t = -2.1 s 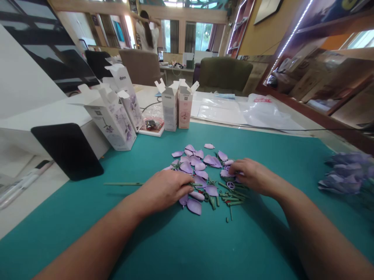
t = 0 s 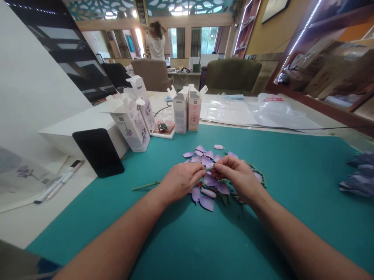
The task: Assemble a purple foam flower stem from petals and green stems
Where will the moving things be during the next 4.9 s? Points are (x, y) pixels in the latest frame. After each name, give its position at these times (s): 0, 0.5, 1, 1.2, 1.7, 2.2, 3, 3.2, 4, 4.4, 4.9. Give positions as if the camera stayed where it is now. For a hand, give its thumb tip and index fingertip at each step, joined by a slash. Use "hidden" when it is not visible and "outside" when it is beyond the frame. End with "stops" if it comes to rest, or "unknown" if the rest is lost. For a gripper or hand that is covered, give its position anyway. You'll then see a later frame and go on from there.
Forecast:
long green stem: (156, 184) (156, 185) (156, 185) (156, 185) (156, 184) (156, 183) (157, 185) (157, 184) (143, 196) (131, 201) (200, 178)
left hand: (206, 173)/(203, 179) (206, 172)/(202, 179) (206, 172)/(202, 179) (206, 172)/(201, 180) (206, 172)/(202, 180) (206, 173)/(201, 182) (206, 172)/(202, 181) (206, 172)/(202, 180) (200, 179)/(209, 172) (207, 169)/(210, 175) (212, 162)/(211, 172)
right hand: (214, 165)/(216, 170) (213, 165)/(216, 170) (212, 165)/(215, 170) (213, 165)/(215, 170) (213, 165)/(216, 171) (213, 165)/(216, 171) (211, 165)/(215, 171) (209, 167)/(212, 171) (239, 147)/(238, 151) (244, 148)/(241, 148) (229, 180)/(223, 181)

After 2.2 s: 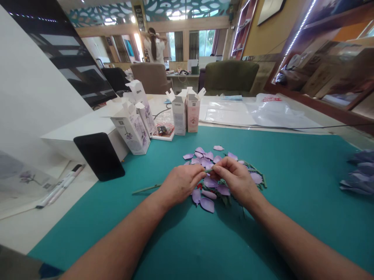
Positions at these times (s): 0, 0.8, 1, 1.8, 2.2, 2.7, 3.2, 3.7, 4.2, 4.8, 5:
long green stem: (157, 186) (157, 187) (158, 186) (144, 199) (132, 204) (199, 179) (199, 178) (196, 182) (137, 200) (151, 190) (151, 190)
green pronged calyx piece: hidden hidden hidden hidden hidden hidden (221, 168) (217, 165) (214, 165) stops
left hand: (206, 174)/(201, 183) (206, 174)/(202, 182) (205, 174)/(202, 181) (200, 181)/(209, 173) (207, 171)/(210, 176) (211, 163)/(211, 174) (208, 159)/(211, 172) (206, 174)/(211, 174) (203, 172)/(210, 174) (208, 171)/(211, 172) (207, 170)/(210, 173)
right hand: (212, 167)/(215, 172) (210, 167)/(214, 172) (208, 168)/(212, 172) (238, 148)/(237, 152) (243, 149)/(240, 149) (229, 181)/(223, 182) (224, 171)/(222, 173) (218, 165)/(219, 162) (216, 163)/(216, 163) (214, 167)/(219, 169) (214, 167)/(220, 170)

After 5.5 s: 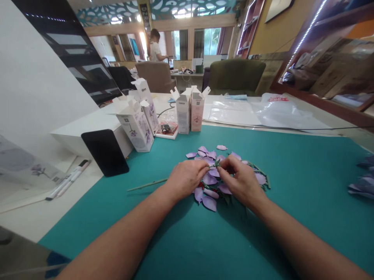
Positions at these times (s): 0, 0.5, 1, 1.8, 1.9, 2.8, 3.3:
long green stem: (161, 181) (163, 182) (163, 181) (149, 186) stops
green pronged calyx piece: (216, 165) (216, 165) (216, 165) (208, 158) (208, 159) (208, 161) (208, 162)
left hand: (210, 169)/(207, 175) (210, 169)/(209, 173) (210, 170)/(211, 172) (204, 164)/(208, 164) (204, 164)/(208, 165) stops
right hand: (219, 169)/(221, 172) (219, 170)/(221, 174) (219, 170)/(222, 176) (228, 164)/(227, 170) (233, 166)/(233, 172) (271, 189)/(266, 195) (258, 199)/(247, 198)

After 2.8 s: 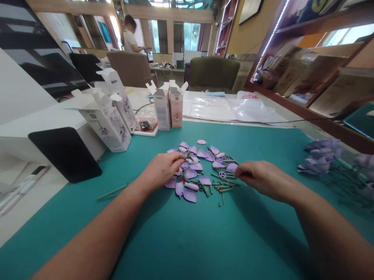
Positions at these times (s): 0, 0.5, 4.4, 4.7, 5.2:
long green stem: (124, 187) (125, 187) (130, 182) (133, 178) (135, 176)
left hand: (185, 160)/(186, 162) (184, 161)/(186, 163) (184, 161)/(186, 162) (186, 160)/(187, 165) (188, 162)/(185, 170)
right hand: (242, 176)/(238, 182) (232, 186)/(223, 187) unknown

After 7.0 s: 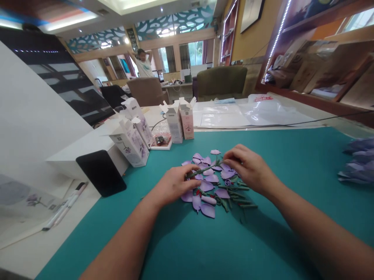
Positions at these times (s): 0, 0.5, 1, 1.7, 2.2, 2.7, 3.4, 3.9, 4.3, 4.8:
long green stem: (189, 176) (198, 171) (189, 172) (189, 172) (189, 172) (190, 172) (191, 167) stops
short green stem connector: (207, 169) (214, 163) (203, 146) (201, 146) (201, 146) (202, 147) (202, 145) stops
green pronged calyx piece: (216, 163) (222, 157) (207, 137) stops
thin short green rod: (222, 161) (228, 154) (211, 131) stops
left hand: (201, 182)/(203, 173) (200, 174)/(203, 178) (198, 168)/(202, 162) (197, 167)/(201, 162) (197, 166)/(201, 162) (198, 168)/(203, 163) (197, 166)/(201, 162) stops
right hand: (225, 159)/(225, 165) (231, 151)/(230, 152) (230, 179)/(224, 184) (221, 179)/(216, 182) (215, 183)/(213, 187) (212, 189)/(213, 193) (210, 186)/(204, 186) (247, 161)/(241, 162) (250, 169)/(242, 172) (229, 172)/(221, 172)

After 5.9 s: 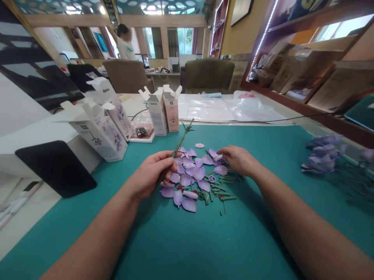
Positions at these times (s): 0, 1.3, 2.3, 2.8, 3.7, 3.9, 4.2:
long green stem: (170, 161) (170, 161) (156, 163) (156, 170) (154, 176) (157, 177) (160, 175)
short green stem connector: (184, 136) (184, 137) (168, 132) (167, 132) (164, 138) (168, 139) (171, 139)
green pronged calyx piece: (188, 129) (187, 129) (172, 121) (170, 119) (166, 127) (170, 130) (174, 130)
thin short green rod: (192, 122) (191, 122) (174, 114) (173, 110) hidden hidden hidden
left hand: (177, 160)/(181, 156) (176, 160)/(181, 155) (164, 154)/(170, 150) (165, 153)/(171, 149) (164, 159)/(169, 155) (166, 161)/(171, 156) (169, 162)/(174, 156)
right hand: (222, 155)/(215, 155) (204, 169)/(204, 169) (180, 183)/(174, 173) (186, 182)/(175, 178) (202, 178)/(189, 178) (211, 170)/(201, 170) (211, 187)/(200, 182)

